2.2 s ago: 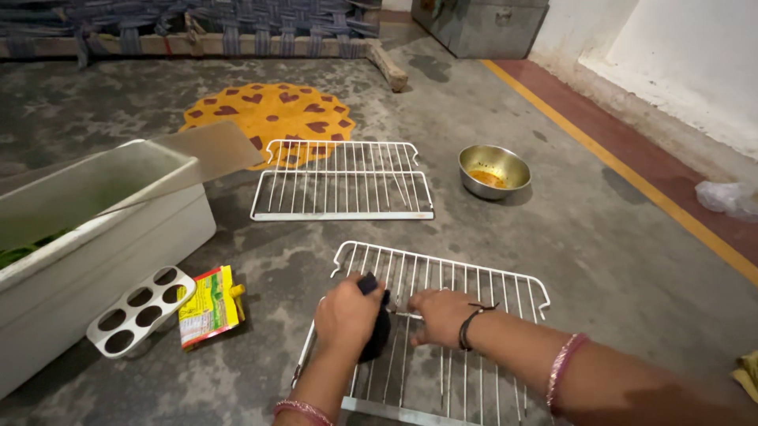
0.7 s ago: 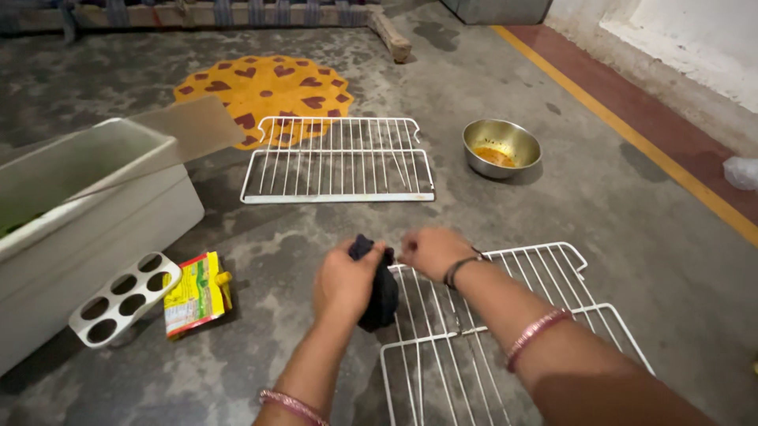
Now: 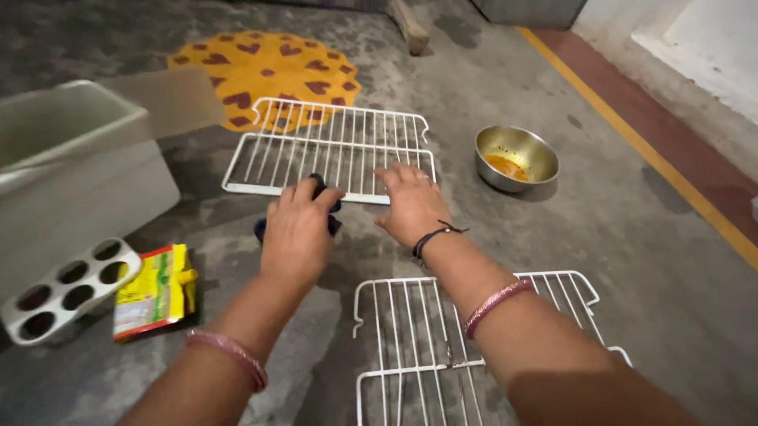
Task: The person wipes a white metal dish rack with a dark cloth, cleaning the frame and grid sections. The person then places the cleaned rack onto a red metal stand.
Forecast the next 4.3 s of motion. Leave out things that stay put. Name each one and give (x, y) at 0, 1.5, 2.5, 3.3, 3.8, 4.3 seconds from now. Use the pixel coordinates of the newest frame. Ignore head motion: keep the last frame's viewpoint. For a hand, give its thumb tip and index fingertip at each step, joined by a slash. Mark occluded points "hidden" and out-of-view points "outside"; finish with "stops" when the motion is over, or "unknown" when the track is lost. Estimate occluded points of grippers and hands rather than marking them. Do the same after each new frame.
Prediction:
white wire rack with broken corner: (334, 149) (320, 161) (375, 254) (395, 294) (385, 265) (397, 280)
dark cloth: (310, 211) (274, 223) (305, 187) (419, 194) (572, 200) (322, 169)
left hand: (328, 224)/(338, 192) (321, 210)/(325, 197) (395, 101)/(396, 100) (437, 102)/(433, 63) (684, 182)/(664, 108) (353, 122)/(319, 107)
right hand: (380, 221)/(380, 170) (393, 237)/(393, 194) (537, 204)/(595, 221) (580, 282)/(623, 260) (565, 319)/(584, 295) (539, 321)/(560, 300)

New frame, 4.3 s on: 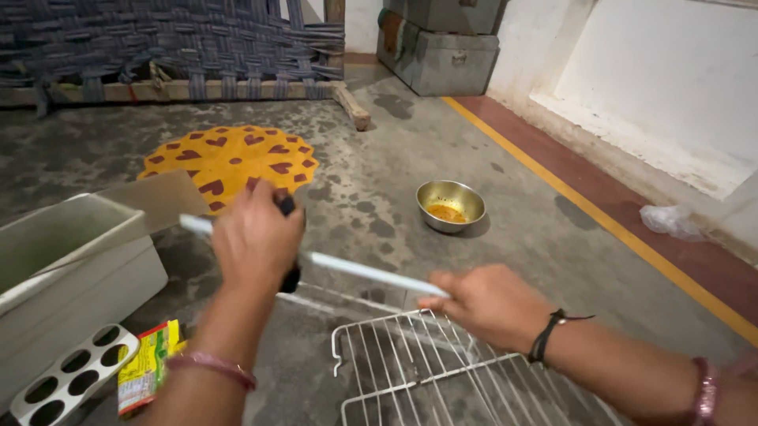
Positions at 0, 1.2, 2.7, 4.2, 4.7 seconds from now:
white wire rack with broken corner: (343, 305) (340, 276) (308, 265) (329, 255) (310, 269)
dark cloth: (288, 243) (296, 270) (228, 229) (262, 84) (295, 97)
left hand: (303, 212)/(282, 206) (321, 227)/(310, 212) (222, 112)/(249, 166) (298, 19)/(283, 57) outside
right hand: (424, 310)/(440, 298) (483, 192)/(474, 207) (308, 102)/(326, 148) (338, 167)/(310, 148) (319, 179)/(318, 185)

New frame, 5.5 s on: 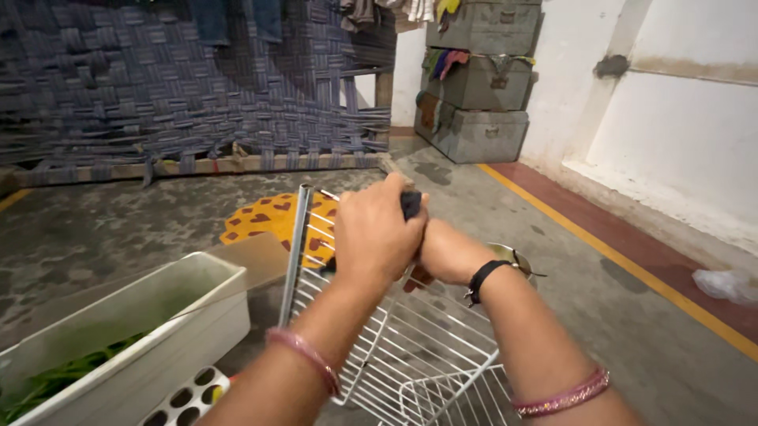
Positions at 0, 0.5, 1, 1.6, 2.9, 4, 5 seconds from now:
white wire rack with broken corner: (388, 325) (395, 316) (397, 313) (405, 311) (406, 312) (410, 315) (415, 313)
dark cloth: (400, 219) (381, 222) (384, 215) (384, 248) (355, 250) (409, 236) (441, 262)
left hand: (422, 203)/(402, 197) (371, 243)/(367, 203) (377, 234)/(379, 211) (417, 260)/(420, 233) (351, 240)/(336, 225) (414, 264)/(400, 218) (440, 286)/(437, 245)
right hand: (404, 250)/(393, 255) (416, 233)/(412, 258) (427, 226)/(423, 255) (429, 218)/(432, 254) (445, 231)/(439, 245) (422, 236)/(410, 236) (432, 216)/(420, 231)

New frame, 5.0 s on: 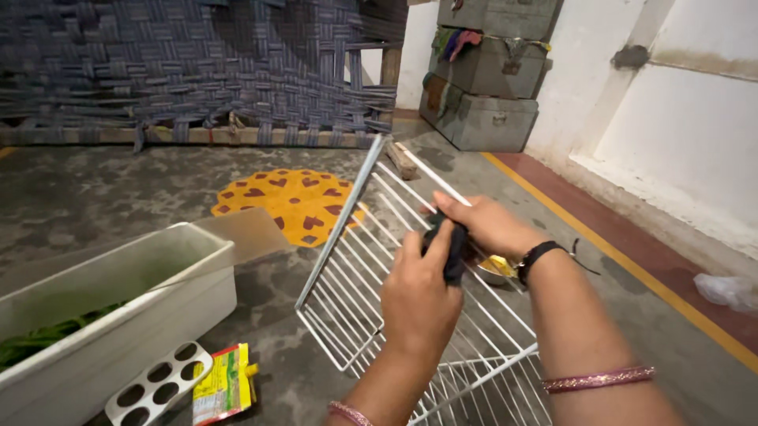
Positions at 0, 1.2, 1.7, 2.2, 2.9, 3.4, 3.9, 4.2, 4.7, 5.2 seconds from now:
white wire rack with broken corner: (415, 298) (386, 333) (391, 324) (393, 320) (387, 316) (388, 323) (388, 319) (388, 318) (386, 322) (390, 326)
dark cloth: (448, 246) (417, 260) (400, 264) (392, 276) (381, 279) (373, 287) (351, 248) (397, 292) (387, 301) (380, 311)
left hand: (444, 272)/(445, 228) (419, 283)/(415, 253) (430, 302)/(412, 253) (414, 301)/(393, 258) (391, 291)/(372, 257) (375, 305)/(360, 268) (354, 270)/(348, 236) (397, 313)/(390, 271) (378, 332)/(380, 291) (387, 326)/(371, 297)
right hand: (442, 197)/(426, 213) (433, 288)/(428, 290) (432, 276)/(417, 260) (435, 270)/(409, 244) (423, 269)/(398, 246) (415, 268)/(386, 244) (429, 268)/(400, 239) (430, 266)/(399, 240) (421, 264)/(392, 239) (420, 270)/(391, 247)

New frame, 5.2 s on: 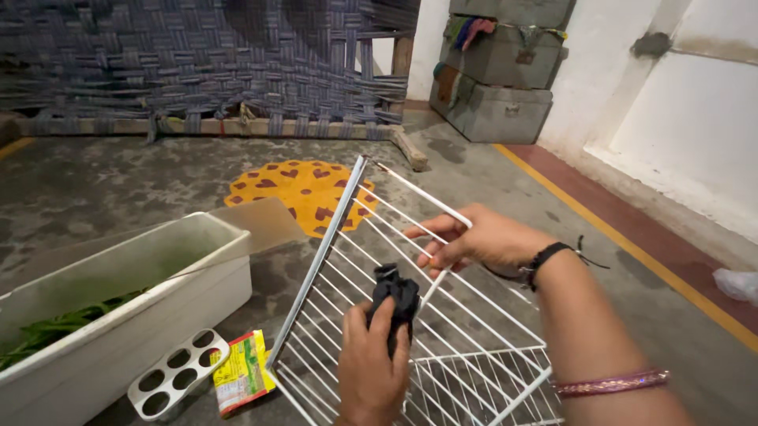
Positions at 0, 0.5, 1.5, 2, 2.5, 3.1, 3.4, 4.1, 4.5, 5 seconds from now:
white wire rack with broken corner: (405, 317) (410, 318) (413, 312) (395, 318) (407, 309) (375, 296) (360, 292) (354, 299) stops
dark cloth: (394, 302) (396, 307) (391, 310) (443, 299) (470, 290) (415, 261) (410, 242) (464, 298) (412, 281) (406, 283)
left hand: (402, 317)/(385, 288) (401, 320)/(380, 299) (389, 306)/(369, 289) (467, 305)/(454, 277) (478, 304)/(467, 272) (427, 250)/(398, 223) (415, 219)/(376, 203) (480, 303)/(458, 267) (419, 318)/(410, 271) (432, 315)/(409, 273)
right hand: (437, 261)/(406, 237) (449, 264)/(417, 234) (434, 239)/(416, 235) (428, 234)/(403, 228) (444, 228)/(420, 226) (441, 220)/(425, 218) (432, 206)/(404, 213) (411, 231)/(390, 223) (400, 246)/(385, 228) (420, 256)/(390, 228)

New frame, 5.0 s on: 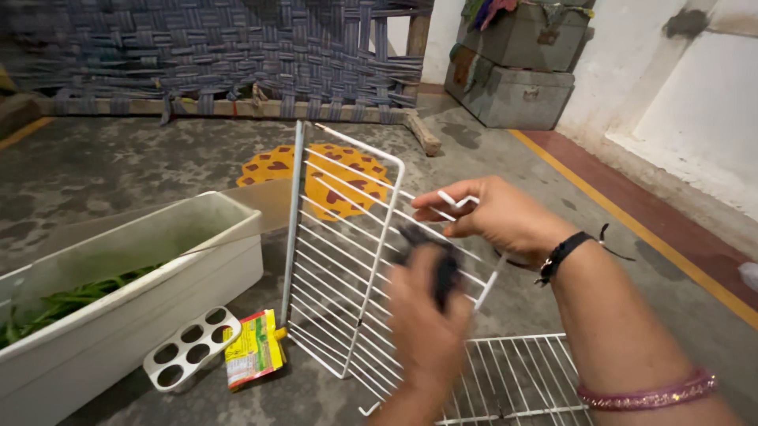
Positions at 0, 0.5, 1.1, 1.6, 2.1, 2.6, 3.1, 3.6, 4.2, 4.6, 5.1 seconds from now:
white wire rack with broken corner: (379, 272) (377, 272) (385, 265) (382, 265) (379, 266) (371, 268) (378, 264) (370, 265) (361, 269) (358, 265) (367, 255)
dark cloth: (434, 263) (442, 279) (465, 290) (462, 296) (449, 300) (443, 298) (428, 297) (407, 309) (371, 282) (430, 301) (431, 281)
left hand: (460, 296)/(438, 253) (457, 294)/(427, 258) (473, 308)/(444, 275) (458, 322)/(441, 290) (436, 322)/(419, 287) (433, 325)/(420, 284) (418, 310)/(395, 281) (404, 305)/(377, 282) (378, 292)/(355, 263) (452, 304)/(427, 276) (455, 312)/(436, 277)
right hand: (450, 235)/(418, 205) (451, 235)/(419, 209) (456, 231)/(441, 222) (462, 235)/(462, 225) (454, 234)/(458, 224) (447, 225)/(453, 219) (452, 229)/(456, 220) (449, 229)/(454, 220) (435, 220)/(430, 209) (442, 206)/(424, 205) (448, 199)/(433, 201)

